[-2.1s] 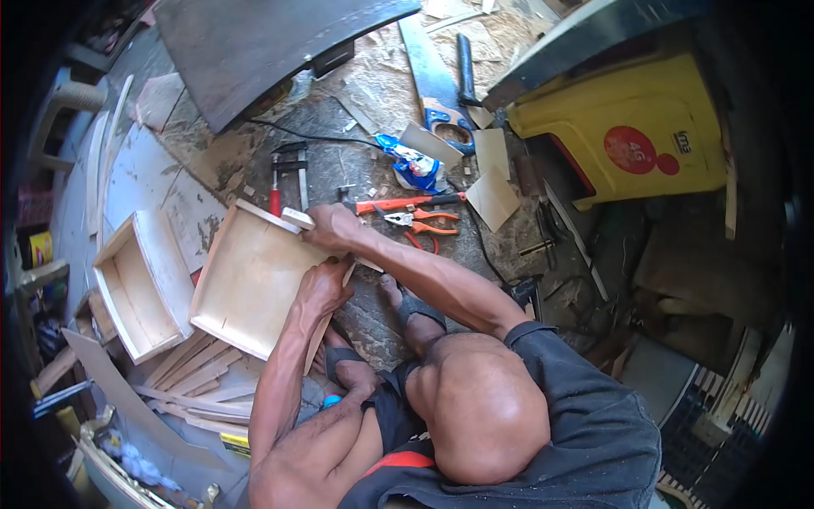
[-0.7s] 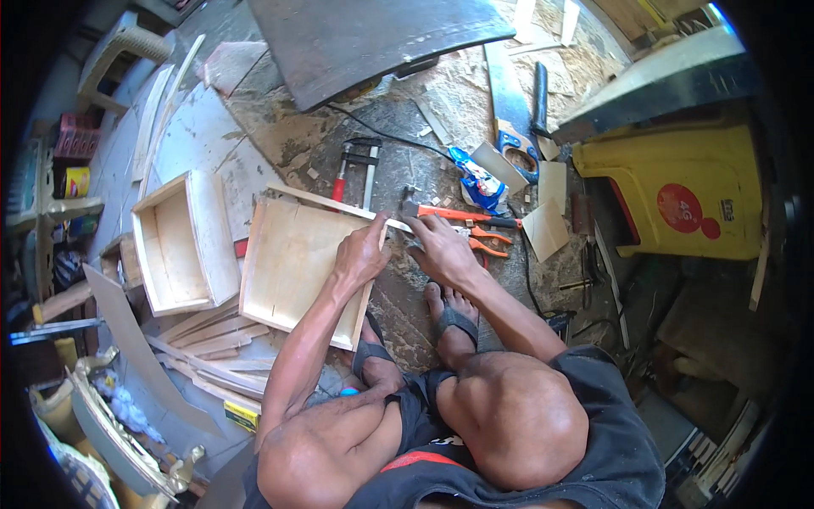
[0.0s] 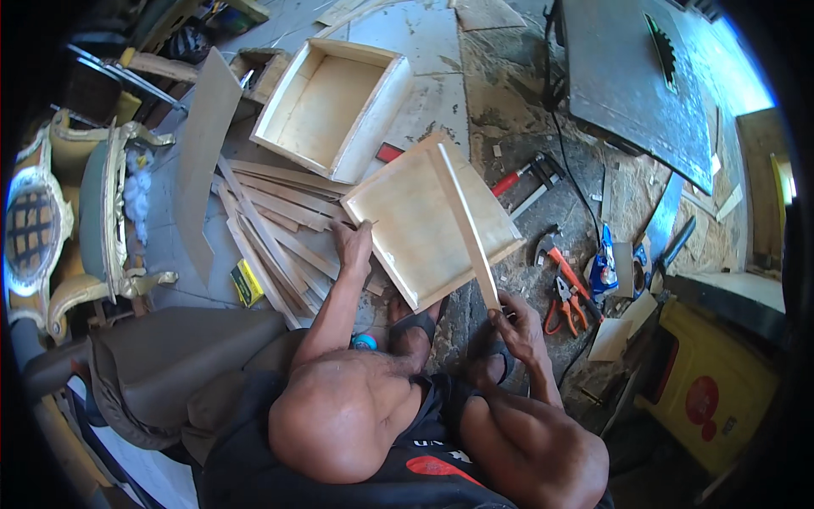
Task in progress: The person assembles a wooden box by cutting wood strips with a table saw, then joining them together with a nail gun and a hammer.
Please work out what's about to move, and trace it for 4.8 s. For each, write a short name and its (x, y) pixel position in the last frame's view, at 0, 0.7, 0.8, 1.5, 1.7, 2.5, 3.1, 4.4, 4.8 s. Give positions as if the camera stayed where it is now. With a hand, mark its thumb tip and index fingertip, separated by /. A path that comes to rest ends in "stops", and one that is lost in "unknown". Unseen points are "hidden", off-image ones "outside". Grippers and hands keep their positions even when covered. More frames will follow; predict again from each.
shallow wooden tray box: (430, 223) (423, 202) (442, 195) (466, 205) (469, 207) (466, 210) (457, 211) (470, 225) (467, 228)
thin wood strip: (467, 229) (495, 246) (554, 233) (584, 231) (584, 231) (584, 231) (588, 209) (544, 178) (525, 181)
left hand: (363, 220)/(333, 208) (375, 239)/(369, 225) (389, 240)/(381, 224) (406, 235)/(394, 222) (409, 236)/(396, 221) (398, 242)/(377, 218) (399, 245)/(392, 232) (443, 159)/(441, 139) (444, 157)/(439, 136)
right hand: (494, 315)/(496, 297) (536, 311)/(542, 292) (554, 305)/(567, 285) (473, 269)/(451, 265) (491, 287)/(473, 283) (570, 236)/(556, 219) (589, 249)/(605, 223) (566, 224)/(566, 206) (547, 202)/(541, 183)

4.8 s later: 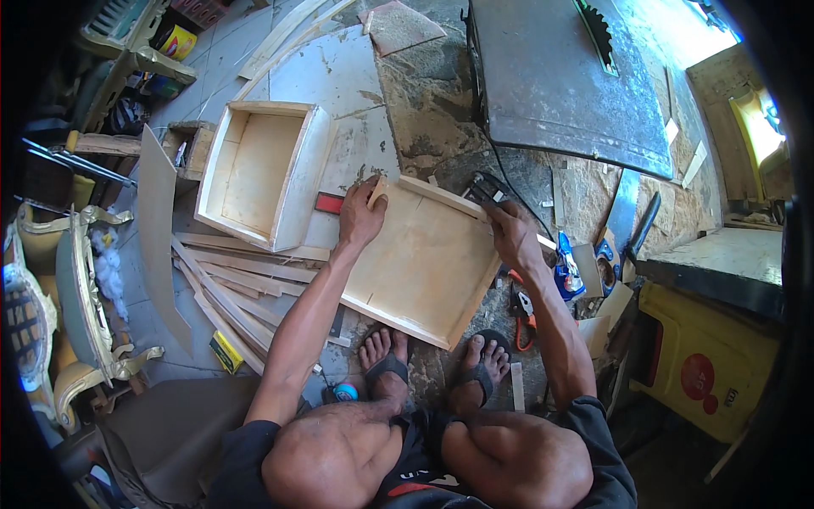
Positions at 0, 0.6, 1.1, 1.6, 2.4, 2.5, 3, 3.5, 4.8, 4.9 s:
shallow wooden tray box: (420, 263) (419, 265) (421, 263) (419, 265) (413, 268) (414, 269) (413, 271) (414, 271) (373, 258) (373, 258)
thin wood strip: (468, 207) (458, 207) (460, 205) (459, 207) (454, 207) (459, 208) (463, 211) (461, 211) (431, 195) (433, 195)
left hand: (383, 197)/(376, 176) (386, 188)/(388, 172) (386, 188)/(388, 171) (385, 187)/(386, 172) (384, 184)/(385, 172) (386, 182)/(387, 173) (377, 181)/(380, 175) (375, 181)/(375, 176) (430, 199)/(438, 192) (425, 197)/(433, 189)
right hand: (496, 222)/(486, 204) (482, 221)/(473, 205) (483, 221)/(476, 201) (477, 224)/(468, 202) (464, 219)/(458, 201) (464, 222)/(460, 203) (523, 241)/(513, 224) (520, 238)/(512, 223) (572, 306)/(581, 289) (572, 324)/(581, 308)

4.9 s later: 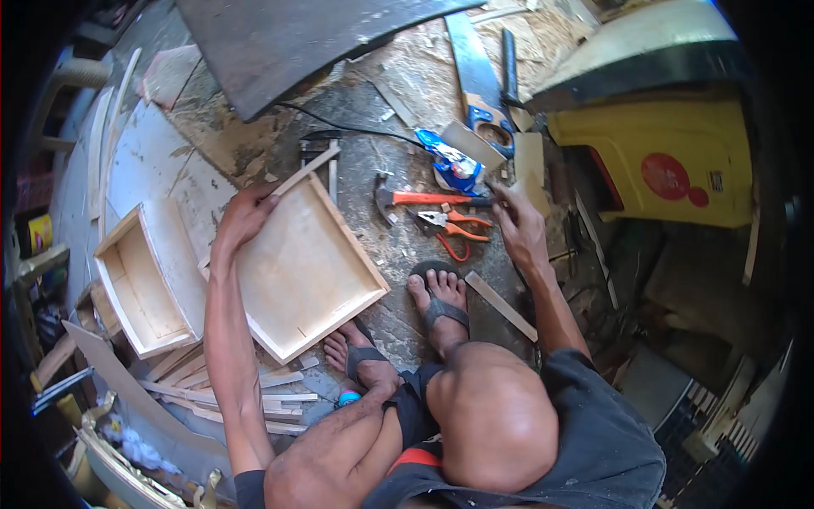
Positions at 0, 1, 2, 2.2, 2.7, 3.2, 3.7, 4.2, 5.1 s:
thin wood strip: (277, 192) (237, 217) (241, 226) (243, 224) (241, 224) (232, 232) (218, 239) (230, 270) (239, 254)
yellow utility knife: (563, 242) hidden (276, 243) (280, 237) (282, 234) (267, 227) (448, 247) (480, 256) (480, 256)
left hand: (275, 197)/(279, 184) (243, 219)/(243, 204) (243, 226)/(243, 211) (246, 224)/(243, 209) (244, 227)/(242, 211) (239, 229)/(236, 219) (210, 235)/(218, 243) (221, 268)/(234, 268) (252, 257)/(247, 245)
right hand: (493, 207)/(492, 186) (555, 253)/(554, 240) (273, 220)/(271, 225) (275, 217)/(276, 220) (277, 218)/(278, 223) (287, 227)/(265, 207) (446, 226)/(446, 206) (329, 93)/(330, 67) outside

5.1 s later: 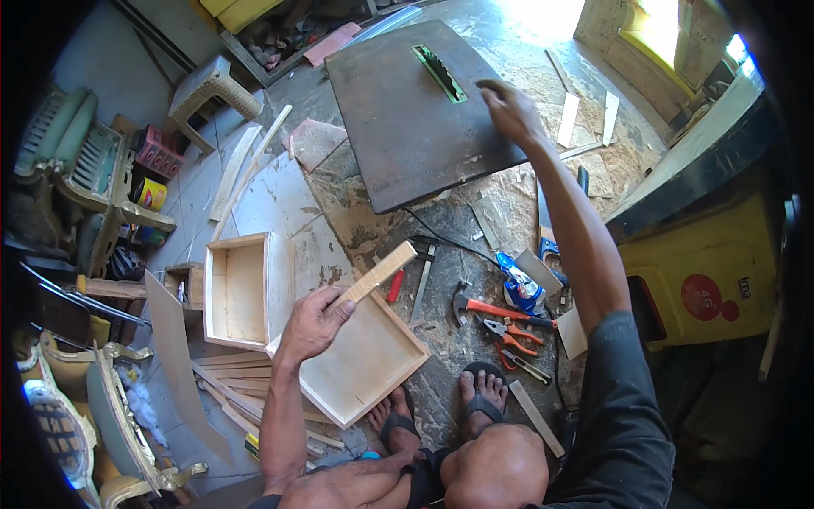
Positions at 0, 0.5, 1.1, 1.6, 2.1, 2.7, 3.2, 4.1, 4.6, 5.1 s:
thin wood strip: (343, 299) (350, 290) (398, 173) (418, 148) (420, 143) (420, 138) (420, 137) (419, 132) stops
grey metal table saw: (426, 115) (440, 108) (443, 131) stops
left hand: (353, 304)/(350, 296) (364, 299)/(357, 277) (419, 178)/(426, 153) (445, 156)/(448, 135) (445, 151)/(447, 131) (447, 147)/(448, 130) (448, 145)/(450, 128) (449, 141)/(450, 123) stops
right hand: (487, 88)/(486, 80) (511, 64)/(522, 71) (528, 152)/(539, 135) (510, 156)/(512, 144) (510, 153)/(511, 139) (511, 149)/(511, 135) (510, 146)/(511, 134) (511, 141)/(513, 130) stops

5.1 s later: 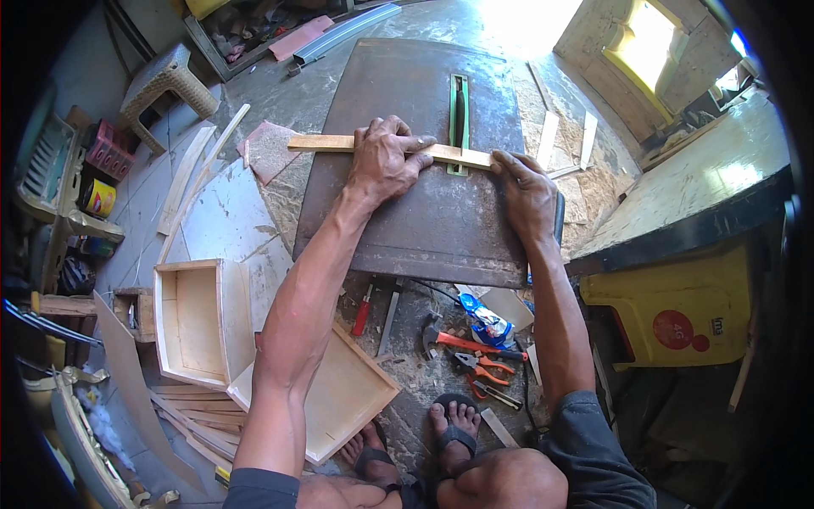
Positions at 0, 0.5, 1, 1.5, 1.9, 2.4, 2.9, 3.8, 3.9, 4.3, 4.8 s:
shallow wooden tray box: (329, 388) (329, 388) (329, 388) (329, 388) (318, 390) (320, 389) (328, 386) (329, 437) (330, 443) (319, 461) (280, 491)
thin wood strip: (392, 148) (388, 142) (384, 138) (282, 254) (262, 368) (256, 389) (287, 409) (290, 412) (294, 412) (296, 410) (291, 401)
left hand: (428, 160)/(430, 139) (430, 154)/(431, 135) (430, 150)/(432, 131) (318, 248)/(321, 215) (282, 333)/(277, 330) (298, 376)/(283, 340) (337, 385)/(322, 353) (334, 396)/(313, 369) (337, 396)/(312, 369) (344, 397)/(314, 371) (344, 393)/(305, 365)
right hand: (497, 165)/(499, 153) (496, 162)/(498, 150) (498, 152)/(498, 142) (553, 237)/(568, 225) (356, 349)/(360, 325) (358, 354)/(354, 331) (361, 358)/(358, 334) (405, 350)/(398, 322) (414, 350)/(405, 321) (430, 349)/(418, 320) (443, 362)/(425, 331)

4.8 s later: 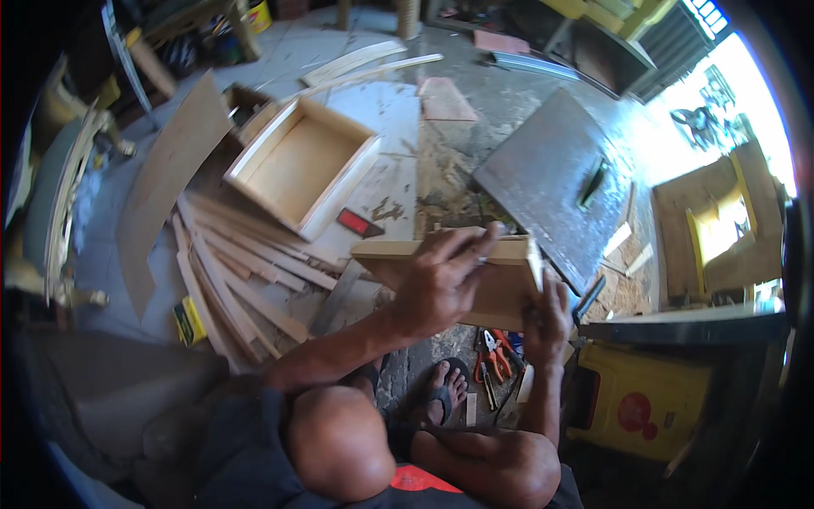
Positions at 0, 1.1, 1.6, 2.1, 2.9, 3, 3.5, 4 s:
shallow wooden tray box: (473, 282) (353, 262) (346, 257) (348, 260) (378, 278) (382, 282) (383, 285) (513, 288)
thin wood strip: (439, 251) (438, 256) (440, 258) (433, 252) (424, 283) (422, 291) (410, 295) (439, 290)
left hand: (482, 270)/(504, 225) (517, 332)/(522, 323) (519, 324)/(525, 323) (520, 318)/(522, 316) (487, 353)/(501, 337) (486, 355)/(501, 338) (485, 356)/(496, 339) (485, 330)/(499, 314)
right hand: (526, 304)/(542, 269) (405, 261)/(398, 221) (397, 260)/(401, 226) (398, 255)/(399, 215) (375, 265)/(387, 229) (357, 224)/(374, 181) (364, 209)/(367, 194) (536, 397)/(534, 390)

